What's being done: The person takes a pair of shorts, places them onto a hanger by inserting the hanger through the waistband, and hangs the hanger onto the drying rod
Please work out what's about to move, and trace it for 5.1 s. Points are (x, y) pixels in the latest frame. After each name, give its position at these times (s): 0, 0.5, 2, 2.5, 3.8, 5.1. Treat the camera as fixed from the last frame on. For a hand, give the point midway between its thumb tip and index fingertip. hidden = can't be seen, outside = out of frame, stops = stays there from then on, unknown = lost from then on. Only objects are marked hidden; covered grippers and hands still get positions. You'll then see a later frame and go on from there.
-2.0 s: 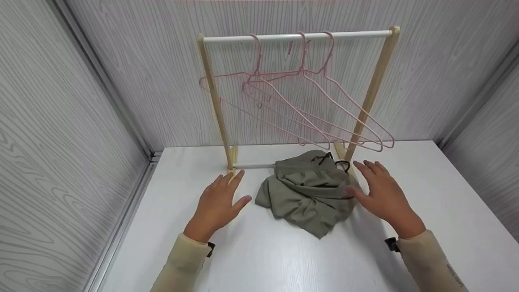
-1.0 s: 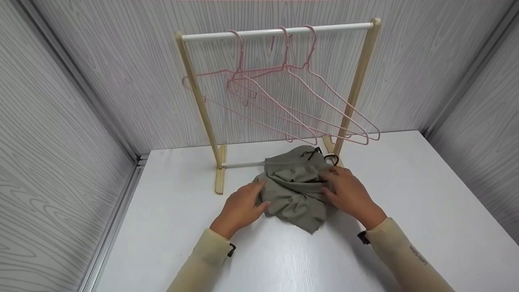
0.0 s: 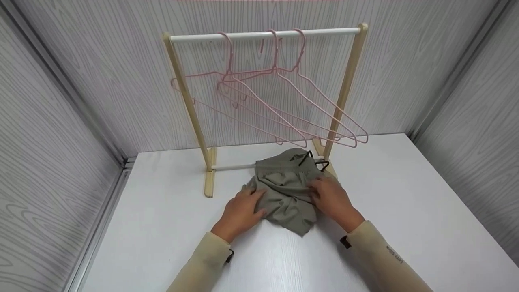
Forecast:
olive green shorts: (285, 191) (286, 194) (288, 199) (289, 202) (287, 212) (277, 211)
left hand: (263, 195) (263, 198) (255, 186) (260, 180) (269, 186) (249, 159)
right hand: (305, 186) (307, 186) (309, 176) (307, 177) (301, 185) (294, 191)

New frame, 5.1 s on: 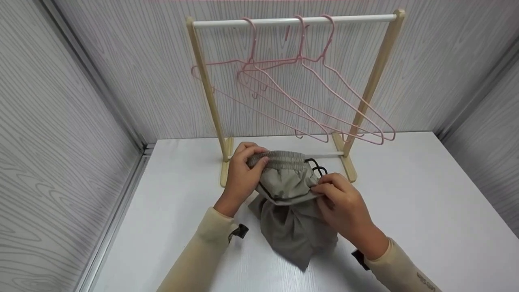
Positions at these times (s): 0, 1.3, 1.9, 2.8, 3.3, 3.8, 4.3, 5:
left hand: (267, 151) (271, 153) (273, 155) (279, 167) (281, 170) (279, 170) (274, 167) (267, 163)
right hand: (312, 187) (301, 201) (315, 175) (304, 158) (301, 165) (295, 172) (303, 171) (312, 190)

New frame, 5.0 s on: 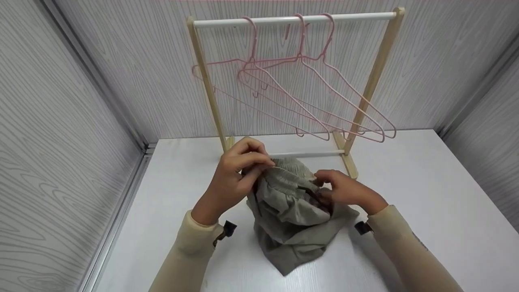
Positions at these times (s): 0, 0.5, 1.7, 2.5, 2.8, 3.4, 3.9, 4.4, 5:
olive green shorts: (294, 213) (291, 210) (292, 202) (294, 196) (296, 193) (294, 194) (290, 195) (288, 195) (286, 192)
left hand: (268, 161) (258, 159) (234, 151) (229, 144) (227, 140) (224, 133) (220, 130) (218, 127) (216, 119)
right hand: (313, 188) (328, 189) (360, 164) (365, 151) (369, 145) (373, 137) (370, 135) (368, 134) (373, 127)

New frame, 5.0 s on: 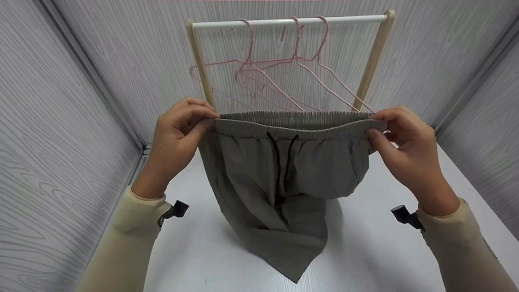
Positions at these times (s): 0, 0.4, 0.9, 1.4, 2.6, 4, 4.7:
olive green shorts: (282, 187) (283, 190) (283, 196) (285, 202) (287, 213) (285, 226) (285, 226)
left hand: (214, 117) (216, 123) (220, 132) (223, 142) (229, 157) (235, 181) (235, 184)
right hand: (365, 124) (364, 127) (359, 135) (356, 143) (348, 169) (338, 201) (322, 173)

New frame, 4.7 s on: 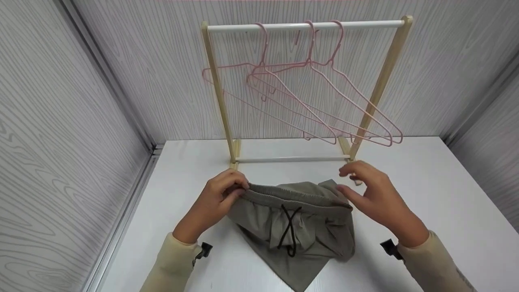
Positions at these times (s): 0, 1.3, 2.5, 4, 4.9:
pink wire hanger: (263, 69) (263, 69) (259, 68) (262, 60) (292, 59)
right hand: (333, 179) (302, 118) (296, 123) (304, 115) (336, 128)

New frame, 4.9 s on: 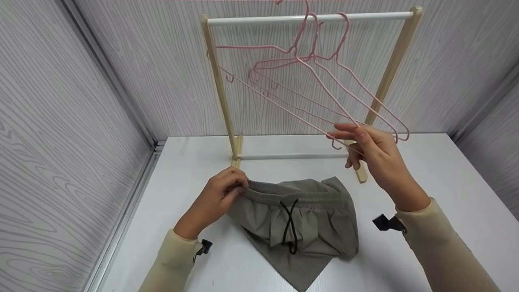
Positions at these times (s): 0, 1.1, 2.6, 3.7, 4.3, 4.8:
olive green shorts: (295, 230) (294, 230) (282, 227) (277, 227) stops
pink wire hanger: (294, 54) (330, 76) (340, 126) (341, 138) (334, 140) (339, 158)
left hand: (244, 185) (243, 185) (224, 173) (219, 171) (222, 173) (223, 177)
right hand: (340, 125) (375, 154) (406, 167) (411, 172) (406, 172) (414, 170)

